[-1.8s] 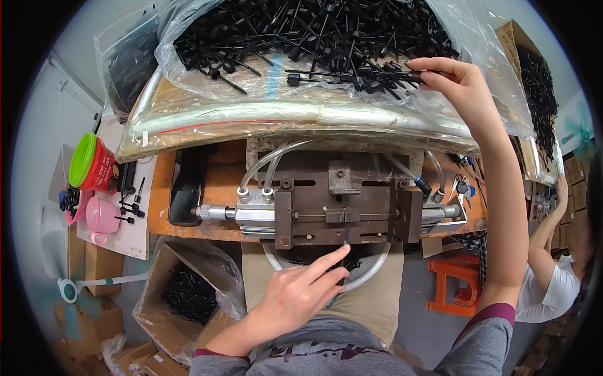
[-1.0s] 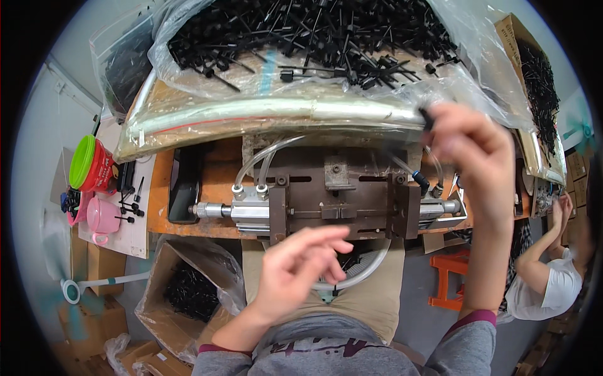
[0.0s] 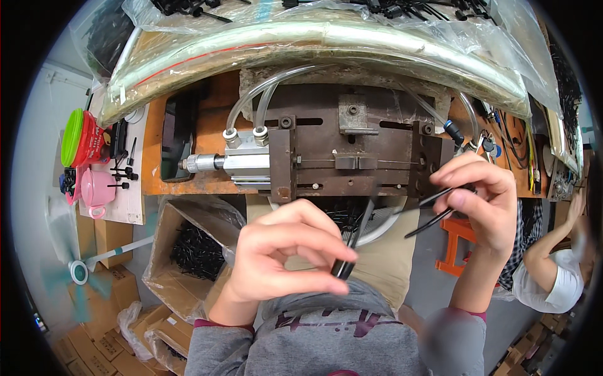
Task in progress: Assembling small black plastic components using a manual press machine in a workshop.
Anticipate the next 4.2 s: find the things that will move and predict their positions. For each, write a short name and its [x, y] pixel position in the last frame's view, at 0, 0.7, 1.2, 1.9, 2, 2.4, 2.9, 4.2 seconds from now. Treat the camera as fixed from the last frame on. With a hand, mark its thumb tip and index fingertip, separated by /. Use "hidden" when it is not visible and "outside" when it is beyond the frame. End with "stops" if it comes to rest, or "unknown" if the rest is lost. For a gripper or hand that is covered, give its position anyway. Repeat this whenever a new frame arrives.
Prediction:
bunch of black plastic wands: [438, 207] [437, 170] [377, 171] [360, 199] [362, 199] hidden hidden hidden
black plastic applicator wand: [351, 246] [357, 158] [354, 176] hidden hidden hidden hidden hidden
black plastic applicator wand: hidden hidden hidden hidden hidden [358, 168] [358, 153] hidden
black plastic applicator wand: hidden hidden hidden hidden hidden [320, 208] [323, 186] [318, 196]
left hand: [341, 285]/[347, 246] [350, 215]/[356, 197] [376, 223]/[387, 186] [351, 219]/[365, 222] [352, 219]/[366, 224] [325, 230]/[341, 218] [315, 249]/[302, 181] [320, 246]/[312, 220]
right hand: [449, 200]/[443, 184] [454, 179]/[456, 154] [397, 192]/[400, 177] [362, 241]/[361, 216] [363, 241]/[366, 216] [359, 218]/[365, 206] [357, 207]/[360, 195] [323, 265]/[323, 246]

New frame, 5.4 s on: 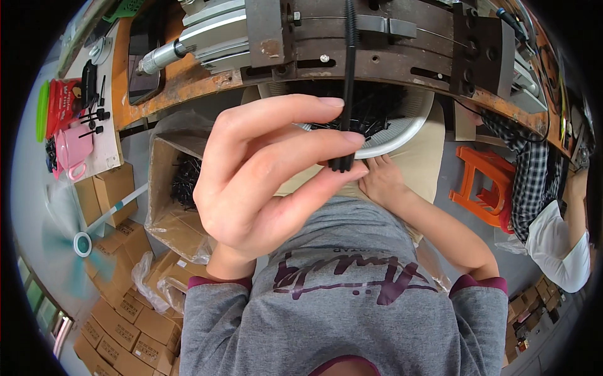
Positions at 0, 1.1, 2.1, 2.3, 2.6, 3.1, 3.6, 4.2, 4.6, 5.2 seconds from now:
black plastic applicator wand: [348, 94] [383, 28] [388, 55] [389, 122] [369, 170] [366, 148] hidden hidden hidden hidden
bunch of black plastic wands: hidden hidden hidden hidden hidden hidden hidden hidden [546, 118] [460, 129]
black plastic applicator wand: hidden hidden hidden hidden hidden hidden hidden [390, 27] [386, 26] [388, 42]
left hand: [348, 173]/[332, 139] [379, 103]/[385, 81] [387, 141]/[389, 118] [375, 184]/[376, 164] [365, 197]/[365, 176] [356, 176]/[360, 157] [407, 121]/[375, 3] [377, 122]/[391, 87] [375, 106]/[385, 79] [431, 187]/[447, 123]
right hand: [357, 178]/[357, 155] [350, 171]/[345, 154] unknown

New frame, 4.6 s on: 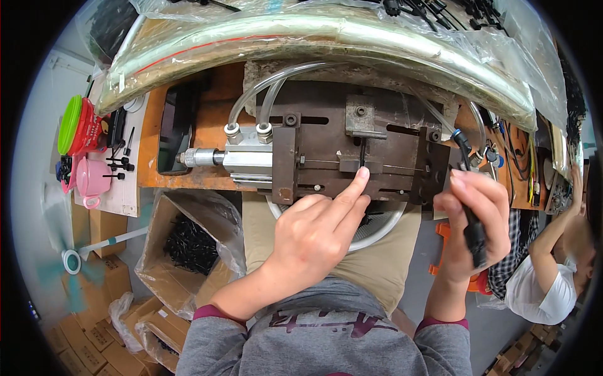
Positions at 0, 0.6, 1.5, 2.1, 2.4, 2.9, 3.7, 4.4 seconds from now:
bunch of black plastic wands: [471, 221] [403, 238] [427, 246] hidden hidden hidden hidden hidden
black plastic applicator wand: [363, 162] [361, 179] hidden hidden hidden hidden hidden hidden
black plastic applicator wand: hidden hidden hidden [365, 173] [363, 161] [362, 162] hidden hidden
black plastic applicator wand: hidden hidden hidden [450, 225] [442, 220] [394, 205] [364, 162] hidden
left hand: [350, 217]/[358, 200] [380, 277]/[390, 240] [351, 220]/[357, 201] [353, 234]/[362, 214] [351, 217]/[358, 201] [351, 222]/[358, 206] [358, 348]/[402, 305] outside/[327, 360]
right hand: [433, 198]/[451, 180] [395, 234]/[397, 207] [406, 222]/[427, 212] [391, 241]/[444, 205] [384, 251]/[425, 223] [381, 240]/[387, 229] [360, 215]/[361, 204] [342, 255]/[343, 239]

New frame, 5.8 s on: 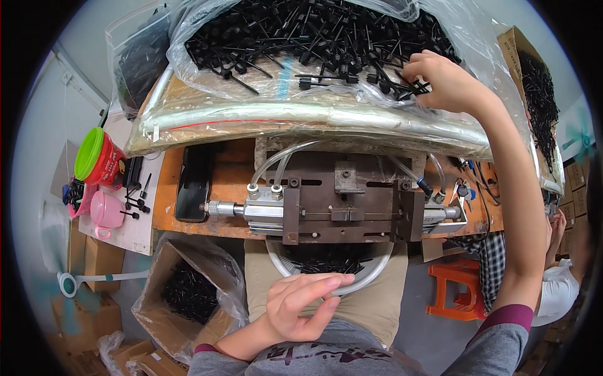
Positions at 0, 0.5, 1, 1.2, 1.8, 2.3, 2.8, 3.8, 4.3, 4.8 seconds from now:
bunch of black plastic wands: [413, 85] [424, 65] [424, 132] [377, 231] [412, 245] [406, 251] [405, 255] [398, 251] [407, 253] [406, 259]
black plastic applicator wand: hidden hidden hidden [333, 254] [347, 226] [348, 223] [348, 212] [348, 224] hidden hidden
left hand: [333, 296]/[335, 276] [332, 300]/[336, 272] [341, 274]/[309, 205] [345, 277]/[342, 227] [340, 261]/[353, 237] [346, 260]/[352, 238] [343, 257]/[347, 243] [354, 288]/[368, 274] [341, 259]/[347, 243] [345, 266]/[352, 247]
right hand: [421, 97]/[409, 80] [428, 76]/[434, 66] [416, 145]/[411, 144] [375, 250]/[378, 238] [397, 251]/[394, 251] [391, 261]/[389, 258] [390, 265]/[387, 261] [382, 256]/[377, 251] [395, 250]/[385, 258] [390, 259]/[390, 261]

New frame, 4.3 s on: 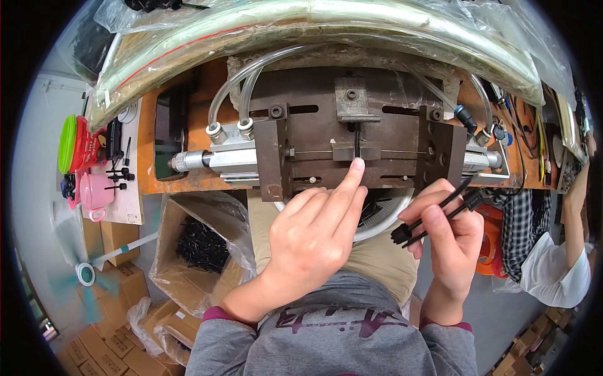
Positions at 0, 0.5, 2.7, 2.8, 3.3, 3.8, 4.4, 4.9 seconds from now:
black plastic applicator wand: hidden hidden [349, 247] [346, 252] [351, 230] hidden hidden hidden
left hand: [349, 211]/[357, 191] [355, 221]/[364, 198] [341, 270]/[345, 252] [338, 270]/[340, 254] [342, 256]/[346, 237] [351, 262]/[365, 230] [357, 264]/[372, 233] [353, 267]/[365, 234]
right hand: [423, 209]/[408, 217] [415, 219]/[415, 222] [363, 212]/[370, 203] [358, 205]/[363, 197] [364, 193]/[376, 174] outside outside outside

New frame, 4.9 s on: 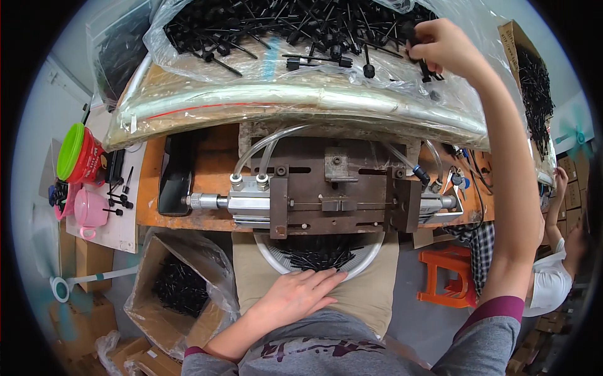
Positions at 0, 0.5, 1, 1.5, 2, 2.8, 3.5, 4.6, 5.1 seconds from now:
bunch of black plastic wands: [419, 52] [397, 186] [401, 221] [420, 235] [416, 245] [439, 227] [419, 265] [413, 250] [393, 250]
black plastic applicator wand: hidden hidden [355, 257] [341, 200] [342, 201] hidden hidden hidden hidden
black plastic applicator wand: hidden hidden hidden hidden hidden hidden hidden [342, 201] [343, 221]
left hand: [335, 301]/[345, 272] [341, 270]/[340, 233] [346, 284]/[352, 262] [336, 251]/[340, 236] [338, 251]/[341, 234] [338, 261]/[343, 244] [340, 259]/[343, 238] [333, 253]/[338, 235] [360, 296]/[371, 277]
right hand: [417, 48]/[420, 47] [397, 172]/[387, 167] [387, 227]/[382, 212] [422, 235]/[420, 224] [430, 237]/[419, 231] [445, 225]/[439, 211] [401, 257]/[407, 240] [407, 249]/[418, 219] [381, 247]/[379, 217]

